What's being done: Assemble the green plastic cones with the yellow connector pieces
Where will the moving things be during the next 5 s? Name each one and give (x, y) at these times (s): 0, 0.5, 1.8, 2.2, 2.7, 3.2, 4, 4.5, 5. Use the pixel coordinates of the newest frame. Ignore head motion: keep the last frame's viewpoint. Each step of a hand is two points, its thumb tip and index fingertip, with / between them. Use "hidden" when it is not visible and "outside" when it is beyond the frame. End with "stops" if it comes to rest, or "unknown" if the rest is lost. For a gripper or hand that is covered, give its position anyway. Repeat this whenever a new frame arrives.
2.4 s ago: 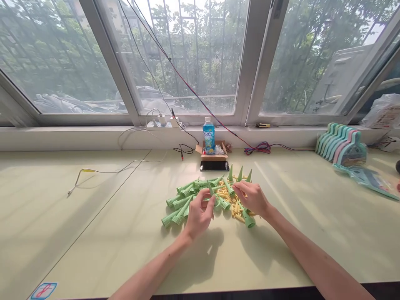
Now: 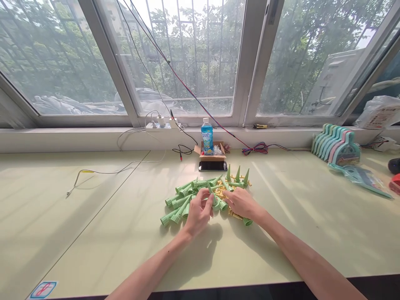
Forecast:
small yellow connector piece: hidden hidden (223, 192) (220, 197) (218, 198) stops
right hand: (226, 198)/(229, 201) (226, 198)/(229, 201) (226, 193)/(223, 197) (226, 197)/(221, 200) (224, 199)/(219, 203) (224, 200)/(218, 203) (223, 200)/(219, 204) (219, 205)/(216, 203) (221, 201)/(222, 207)

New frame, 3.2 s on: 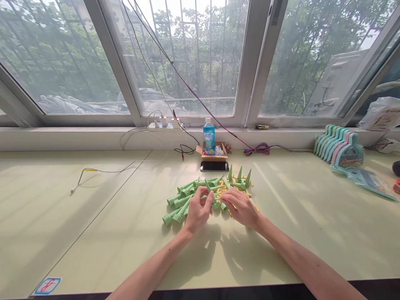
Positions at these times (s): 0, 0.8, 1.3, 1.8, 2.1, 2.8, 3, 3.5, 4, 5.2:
green plastic cone: (208, 189) (209, 190) (208, 188) (211, 190) (213, 191) (214, 192) (215, 194) (216, 194) (219, 197) (219, 208)
left hand: (215, 193)/(210, 197) (215, 194)/(210, 197) (214, 192)/(209, 196) (217, 196)/(212, 200) (217, 197)/(213, 200) (219, 199)/(216, 200) (220, 201)/(218, 199) (220, 202)/(218, 197) (213, 193)/(215, 194) (218, 196)/(217, 196)
right hand: (226, 200)/(220, 203) (225, 200)/(221, 204) (221, 205)/(218, 203) (223, 201)/(223, 207) (223, 200)/(225, 208) (224, 201)/(227, 208) (225, 200)/(229, 209) (226, 198)/(229, 207) (230, 196)/(228, 202) (227, 199)/(225, 202)

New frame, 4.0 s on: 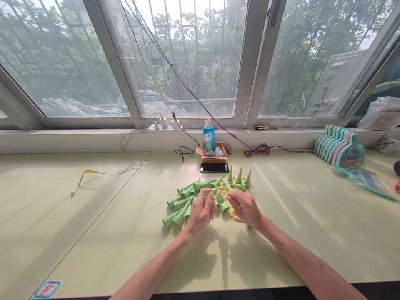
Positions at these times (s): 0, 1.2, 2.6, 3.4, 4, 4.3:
green plastic cone: (219, 198) (220, 209) (221, 213) (221, 205) (218, 200) (217, 201)
left hand: (213, 194)/(215, 195) (218, 197)/(218, 197) (221, 203)/(217, 197) (212, 194)/(215, 197) (215, 193)/(218, 224) (217, 194)/(219, 225)

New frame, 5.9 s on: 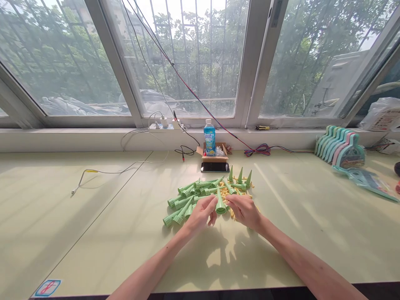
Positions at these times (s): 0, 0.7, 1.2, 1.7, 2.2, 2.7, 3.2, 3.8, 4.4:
green plastic cone: (220, 203) (220, 199) (222, 197) (220, 207) (224, 217) (221, 202) (224, 199) (218, 204) (219, 196)
left hand: (219, 198)/(222, 208) (223, 205)/(225, 204) (218, 195)/(216, 203) (219, 196)/(219, 217) (222, 202)/(221, 207) (223, 207)/(224, 203) (221, 203)/(220, 219) (213, 196)/(224, 222) (221, 203)/(223, 200)
right hand: (229, 202)/(226, 205) (228, 201)/(236, 211) (231, 195)/(233, 204) (228, 201)/(225, 205) (229, 201)/(226, 206) (230, 200)/(234, 211) (236, 199)/(232, 205) (229, 205)/(225, 210) (229, 200)/(226, 207)

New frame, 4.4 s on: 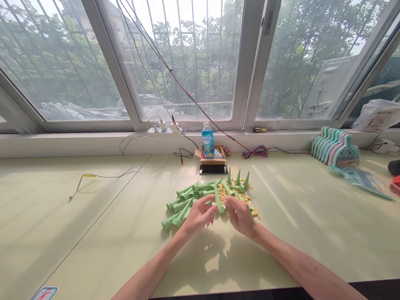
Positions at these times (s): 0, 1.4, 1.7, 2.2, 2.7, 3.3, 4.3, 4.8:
green plastic cone: (217, 198) (219, 197) (219, 199) (220, 200) (220, 214) (219, 204) (217, 209) (217, 208)
left hand: (219, 205)/(222, 202) (221, 206)/(222, 196) (220, 206)/(223, 199) (214, 195)/(220, 219) (220, 201)/(221, 219) (224, 209)/(220, 213) (214, 196)/(224, 223) (217, 199)/(223, 217)
right hand: (227, 202)/(225, 209) (226, 197)/(233, 209) (226, 196)/(233, 208) (228, 197)/(230, 207) (226, 201)/(230, 211) (225, 200)/(234, 211) (226, 204)/(226, 211) (225, 204)/(226, 211)

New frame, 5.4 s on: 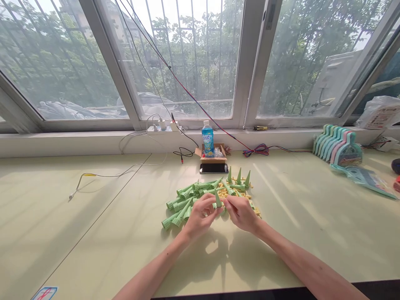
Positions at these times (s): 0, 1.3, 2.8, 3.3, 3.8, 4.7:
green plastic cone: (217, 200) (222, 214) (217, 205) (220, 205) (218, 199) (221, 203)
left hand: (223, 208)/(225, 206) (221, 203)/(221, 214) (214, 195)/(224, 222) (217, 200)/(224, 215) (224, 209)/(227, 205) (217, 198)/(223, 223)
right hand: (226, 201)/(235, 213) (228, 200)/(228, 209) (228, 201)/(227, 209) (228, 201)/(225, 208) (227, 201)/(228, 211) (228, 198)/(230, 208)

